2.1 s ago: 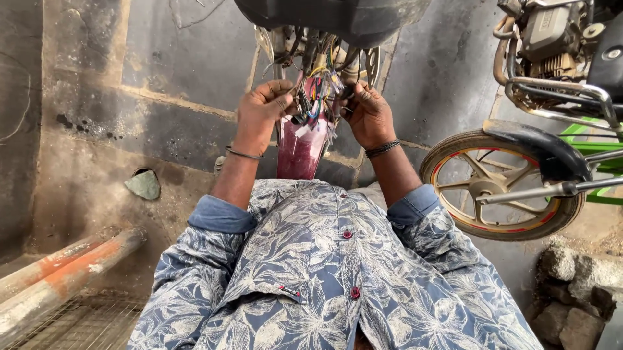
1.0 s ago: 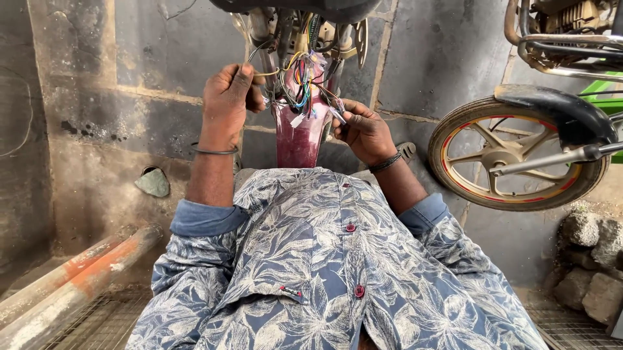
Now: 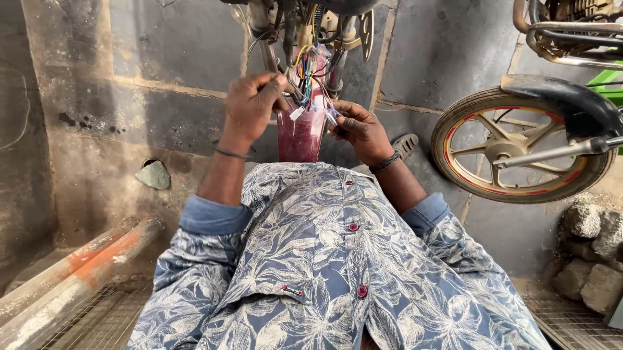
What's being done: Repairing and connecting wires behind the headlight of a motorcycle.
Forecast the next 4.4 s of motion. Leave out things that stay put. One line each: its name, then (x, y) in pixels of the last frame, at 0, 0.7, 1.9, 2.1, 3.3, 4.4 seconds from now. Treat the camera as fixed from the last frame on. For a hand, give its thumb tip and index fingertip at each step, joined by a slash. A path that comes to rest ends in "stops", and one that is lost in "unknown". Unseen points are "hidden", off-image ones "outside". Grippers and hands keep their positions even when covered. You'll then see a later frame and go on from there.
left hand: (283, 78)/(287, 89) (251, 64)/(254, 64) (261, 67)/(267, 68) (263, 67)/(270, 67) (274, 65)/(276, 59) (268, 65)/(274, 72)
right hand: (341, 117)/(332, 106) (341, 102)/(334, 93) (312, 105)/(303, 96) (321, 110)/(306, 96) (334, 99)/(331, 97) (339, 95)/(335, 95)

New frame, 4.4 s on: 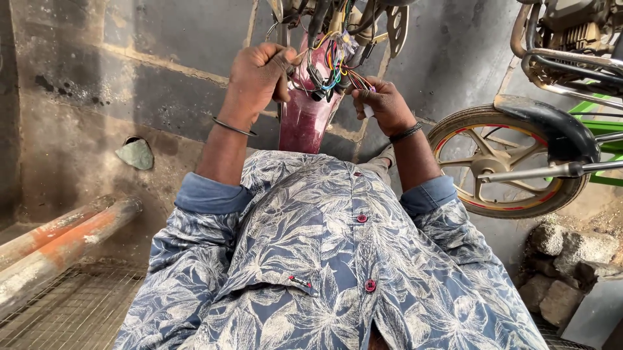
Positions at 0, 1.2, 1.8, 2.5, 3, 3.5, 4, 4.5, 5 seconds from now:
left hand: (293, 51)/(296, 61) (298, 54)/(301, 59) (298, 60)/(304, 57) (299, 68)/(305, 60) (295, 67)/(303, 58) (297, 64)/(303, 58) (306, 69)/(308, 59) (314, 78)/(309, 57) (320, 82)/(310, 67)
right hand: (354, 92)/(349, 93) (358, 99)/(344, 94) (348, 106)/(347, 99) (364, 103)/(360, 79) (362, 107)/(369, 91) (356, 114)/(356, 107) (341, 102)/(334, 93) (332, 98)/(331, 96) (327, 97)/(328, 93)

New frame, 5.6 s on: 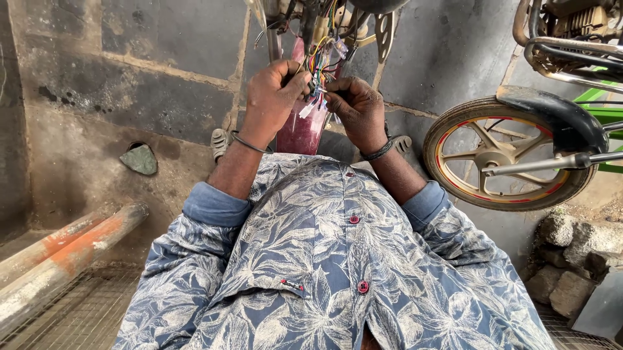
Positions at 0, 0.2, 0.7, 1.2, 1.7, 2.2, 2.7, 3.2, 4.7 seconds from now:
left hand: (307, 76)/(306, 78) (312, 80)/(310, 82) (307, 82)/(306, 79) (295, 78)/(295, 75) (296, 75)/(295, 73) (292, 71)/(289, 67) (293, 71)/(289, 65) (291, 71)/(288, 65) (280, 67)/(283, 63)
right hand: (327, 97)/(328, 91) (327, 97)/(329, 91) (329, 98)/(327, 88) (376, 91)/(374, 79) (321, 114)/(324, 76) (342, 103)/(329, 88) (356, 84)/(347, 73) (350, 96)/(335, 87) (351, 96)/(330, 92)

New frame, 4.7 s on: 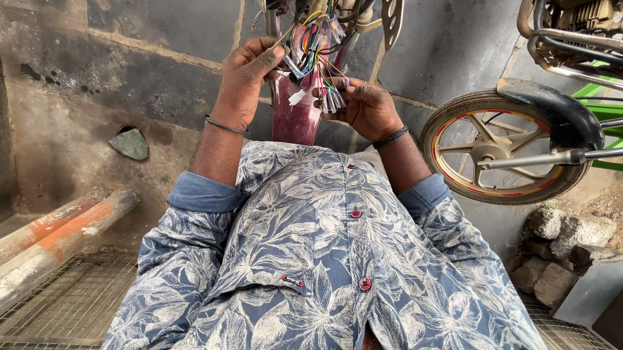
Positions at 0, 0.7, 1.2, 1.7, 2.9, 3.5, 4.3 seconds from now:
left hand: (278, 50)/(281, 47) (278, 56)/(282, 51) (287, 68)/(297, 65) (268, 68)/(296, 62) (269, 61)/(281, 44) (257, 68)/(261, 50) (243, 69)/(245, 70)
right hand: (352, 84)/(330, 80) (354, 86)/(331, 81) (355, 86)/(334, 80) (357, 84)/(333, 81) (355, 81)/(347, 64) (367, 77)/(359, 61) (362, 80)/(353, 64)

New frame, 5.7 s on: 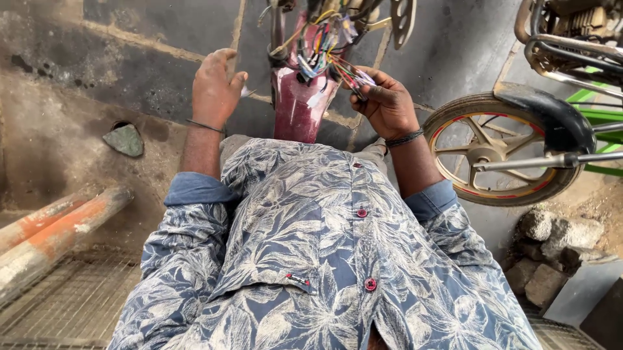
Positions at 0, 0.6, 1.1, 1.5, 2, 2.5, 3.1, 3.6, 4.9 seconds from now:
multicolored wire bundle with connectors: (323, 51) (320, 55) (325, 56) (324, 58) (321, 59) (321, 61) (322, 60) (324, 55) (317, 37)
left hand: (246, 72)/(236, 58) (310, 104)/(309, 97) (305, 88)/(315, 99) (299, 91)/(311, 92) (311, 107)/(316, 98) (301, 96)/(314, 98) (310, 103)/(320, 101) (314, 105)/(322, 100) (304, 99)/(312, 81)
right hand: (366, 84)/(356, 69) (365, 94)/(355, 74) (327, 91)/(326, 66) (325, 106)/(324, 96) (340, 120)/(333, 118) (340, 133)/(330, 134) (329, 133)/(334, 129) (326, 130)/(330, 131) (346, 101)/(349, 109)

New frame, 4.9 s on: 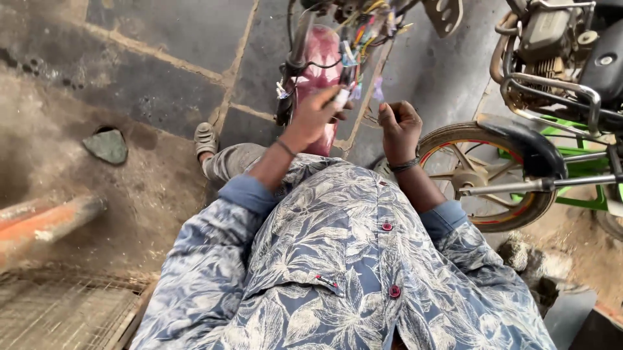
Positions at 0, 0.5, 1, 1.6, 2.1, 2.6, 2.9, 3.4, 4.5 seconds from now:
multicolored wire bundle with connectors: (358, 51) (353, 50) (365, 45) (383, 40) (372, 38) (369, 40) (364, 48) (357, 51) (366, 46)
left hand: (341, 104)/(347, 90) (337, 107)/(337, 88) (352, 98)/(343, 75) (326, 39)/(321, 34) (313, 65)/(316, 60) (324, 68)/(324, 46) (324, 78)/(326, 58) (325, 78)/(322, 63) (318, 71)/(327, 59)
right hand: (381, 107)/(382, 115) (358, 104)/(349, 93) (367, 94)/(360, 81) (377, 99)/(372, 86) (369, 92)/(360, 83) (365, 93)/(363, 73) (356, 100)/(356, 86) (354, 105)/(351, 86) (359, 95)/(353, 81)

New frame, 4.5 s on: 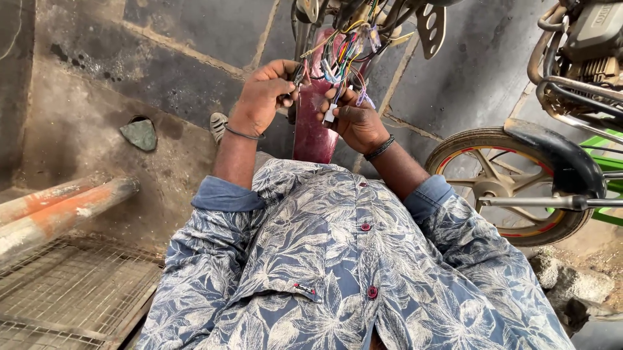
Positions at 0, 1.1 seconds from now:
right hand: (335, 109)/(329, 95) (337, 125)/(329, 121)

